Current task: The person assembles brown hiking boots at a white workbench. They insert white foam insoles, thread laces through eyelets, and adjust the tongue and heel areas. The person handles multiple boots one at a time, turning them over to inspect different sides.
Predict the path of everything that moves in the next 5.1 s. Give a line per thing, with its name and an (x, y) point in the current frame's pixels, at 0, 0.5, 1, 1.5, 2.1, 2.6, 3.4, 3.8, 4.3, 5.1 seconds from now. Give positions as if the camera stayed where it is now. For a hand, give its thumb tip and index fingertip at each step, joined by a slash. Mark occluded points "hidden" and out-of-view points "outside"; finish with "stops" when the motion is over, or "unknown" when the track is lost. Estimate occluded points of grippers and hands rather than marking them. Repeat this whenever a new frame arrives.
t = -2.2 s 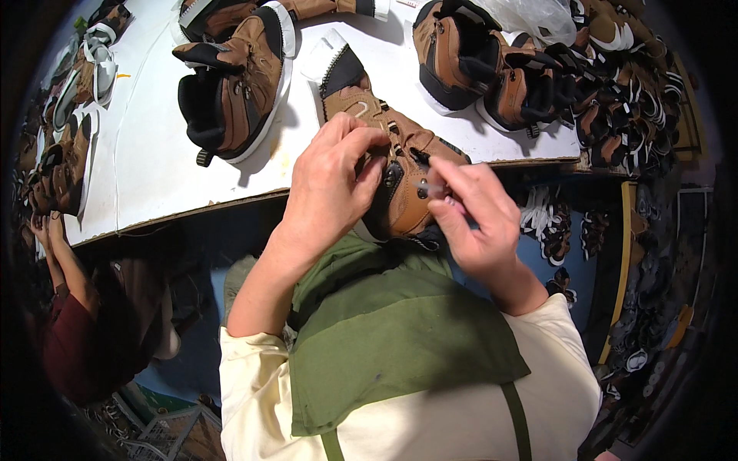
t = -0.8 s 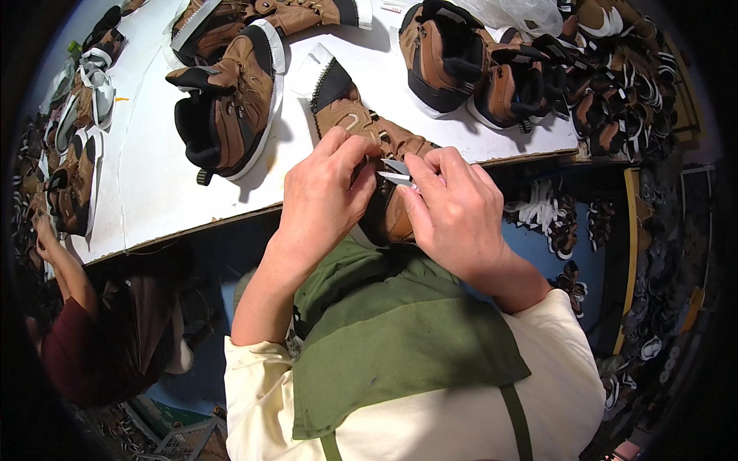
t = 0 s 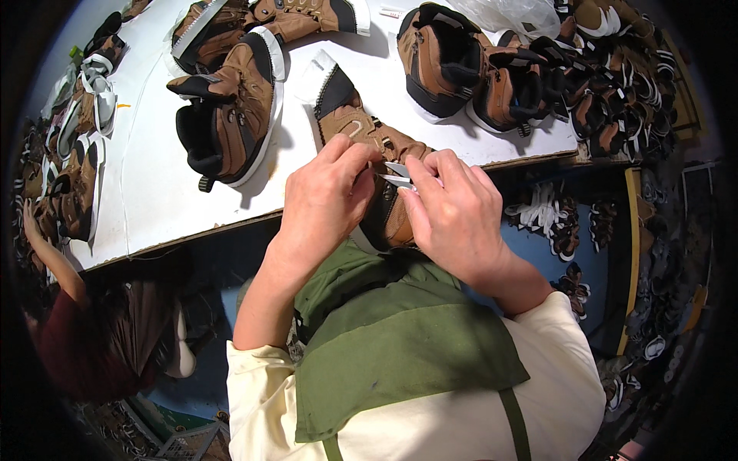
brown hiking boot upper: (375, 148) (383, 146) (391, 148) (356, 167) (356, 163) (357, 161) (360, 157) (358, 152) (360, 149) (362, 162)
small metal thread snips: (402, 176) (409, 178) (414, 185) (381, 192) (385, 183) (383, 182) (384, 178) (380, 175) (377, 171) (402, 145)
left hand: (362, 175)/(371, 156) (374, 173)/(377, 159) (374, 173)/(383, 158) (349, 183)/(347, 165) (357, 179)/(351, 167) (355, 178)/(349, 172) (358, 174)/(355, 167) (358, 171)/(353, 163) (359, 171)/(354, 164) (266, 177)/(266, 169)
right hand: (410, 193)/(410, 161) (415, 197)/(419, 165) (419, 200)/(420, 167) (399, 207)/(390, 174) (400, 201)/(395, 170) (397, 200)/(393, 168) (399, 191)/(392, 165) (399, 190)/(399, 179) (397, 187)/(398, 178) (402, 157)/(407, 132)

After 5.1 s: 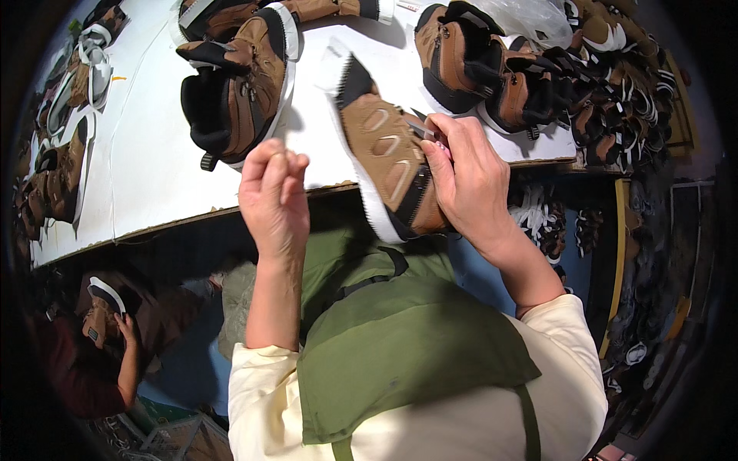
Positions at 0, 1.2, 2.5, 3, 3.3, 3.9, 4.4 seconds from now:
brown hiking boot upper: (386, 150) (377, 157) (316, 102) (331, 84) (341, 72) (378, 75) (373, 90)
small metal thread snips: (429, 136) (472, 214) hidden hidden hidden hidden (463, 94)
left hand: (280, 158)/(280, 150) (314, 146)/(341, 122) (317, 183)/(305, 150) (327, 176)/(308, 139) (338, 160)/(316, 124) (352, 155)/(359, 120) (348, 159)/(355, 128)
right hand: (427, 148)/(437, 124) (428, 227)/(450, 188) (369, 206)/(362, 177) (355, 183)/(364, 166) (367, 161)/(382, 141) (426, 107)/(428, 87) (415, 99)/(410, 81)

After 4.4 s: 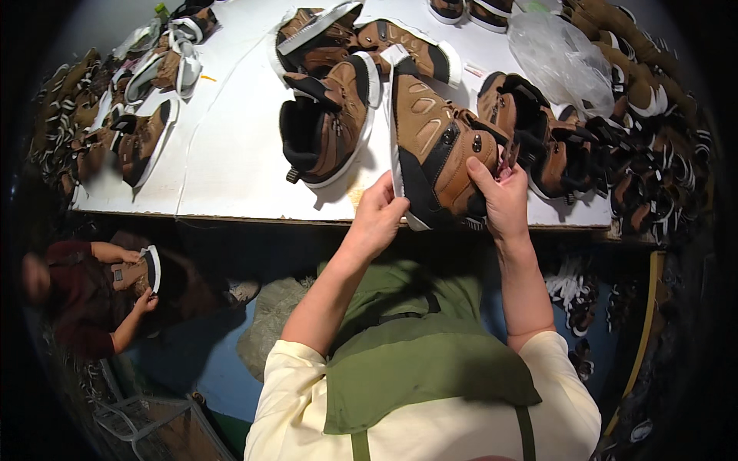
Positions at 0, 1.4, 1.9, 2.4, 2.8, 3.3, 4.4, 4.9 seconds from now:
brown hiking boot upper: (438, 148) (453, 161) (463, 135) (464, 143) (463, 144) (466, 147) (468, 151) (446, 136)
left hand: (410, 201)/(420, 177) (406, 165)/(409, 152) (399, 125)/(417, 123) (413, 146)/(400, 152) (409, 148)/(404, 149) (417, 153)/(405, 159) (428, 166)/(426, 161) (418, 182)/(421, 156)
right hand: (470, 160)/(468, 144) (496, 186)/(505, 157) (487, 116)/(508, 135) (501, 129)/(507, 132) (497, 134)/(506, 133) (508, 140)/(512, 135) (518, 173)/(522, 160) (504, 193)/(499, 173)

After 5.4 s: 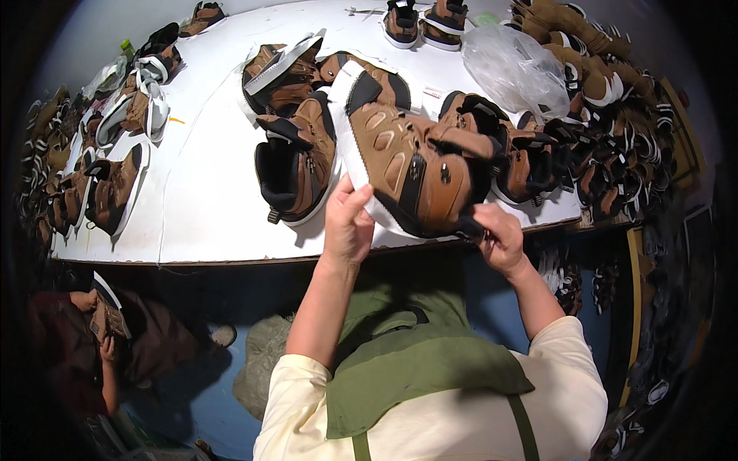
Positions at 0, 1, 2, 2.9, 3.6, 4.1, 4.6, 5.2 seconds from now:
brown hiking boot upper: (409, 161) (383, 203) (392, 234) (389, 233) stops
left hand: (369, 186)/(373, 159) (321, 170)/(344, 156) (336, 192)/(364, 180) (368, 223)/(365, 214) (360, 223)/(356, 221) (360, 232)/(365, 219) stops
right hand: (480, 229)/(469, 215) (471, 268)/(462, 259) (424, 199)/(414, 176) (411, 193)/(398, 187) (401, 198)/(390, 190) stops

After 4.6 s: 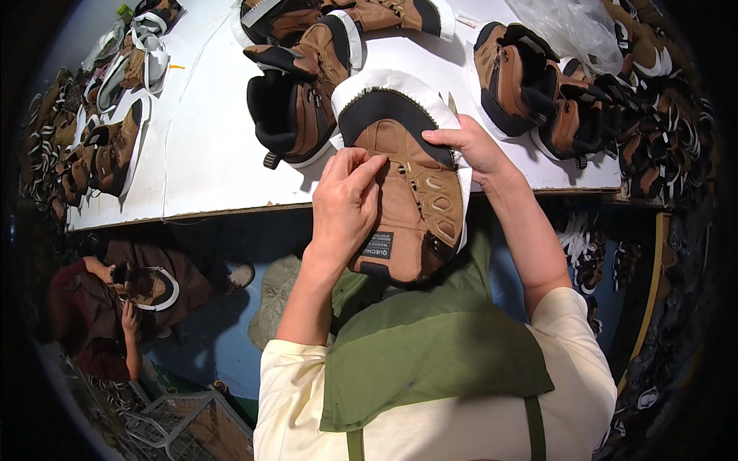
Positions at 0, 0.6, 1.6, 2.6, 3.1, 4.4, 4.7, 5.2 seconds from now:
small metal thread snips: (453, 108) (452, 108) (451, 118) (450, 116) (453, 117) (445, 124) stops
left hand: (371, 177)/(380, 158) (374, 177)/(382, 158) (371, 168)/(363, 165) (369, 168)/(364, 168) (375, 166)/(367, 164) (368, 173)/(363, 173) stops
right hand: (425, 134)/(412, 126) (425, 134)/(411, 125) (419, 145)/(407, 128) (418, 141)/(407, 125) (421, 141)/(411, 127) (415, 148)/(406, 137) stops

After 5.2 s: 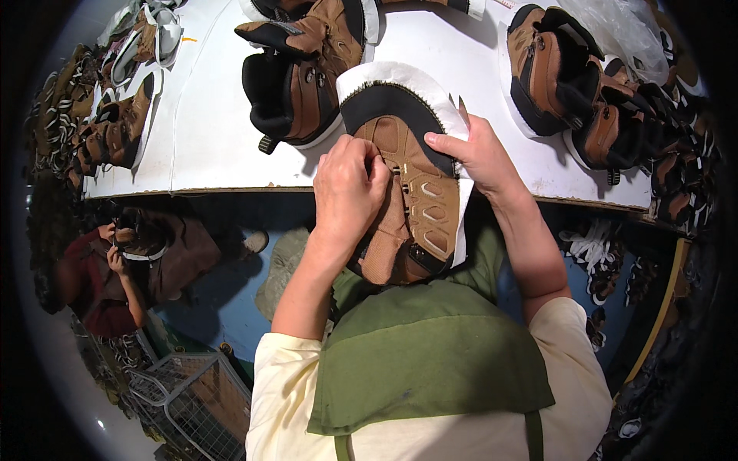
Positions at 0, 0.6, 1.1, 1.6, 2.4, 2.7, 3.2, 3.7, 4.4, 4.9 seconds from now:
brown hiking boot upper: (404, 179) (408, 178) (412, 176) (406, 175) (404, 177) (409, 180) (430, 167) (457, 117) (470, 89) (481, 93)
small metal thread snips: (464, 113) (473, 109) (475, 109) (476, 107) (496, 157) (501, 188) (520, 186) hidden hidden hidden
left hand: (376, 159)/(370, 159) (364, 162)/(360, 163) (370, 165)/(364, 166) (369, 137)/(328, 107) (348, 114)/(355, 93) (349, 108)/(361, 85) (385, 154)/(380, 143) (444, 149)/(433, 147) (446, 130)/(435, 123) (449, 141)/(440, 130)
right hand: (428, 136)/(421, 122) (436, 126)/(438, 125) (439, 121)/(442, 121) (439, 121)/(439, 121) (472, 158)/(466, 168) (466, 190)/(458, 180) (485, 178)/(475, 170) (527, 144)/(521, 141) (540, 117)/(536, 112) (550, 128)/(548, 114)

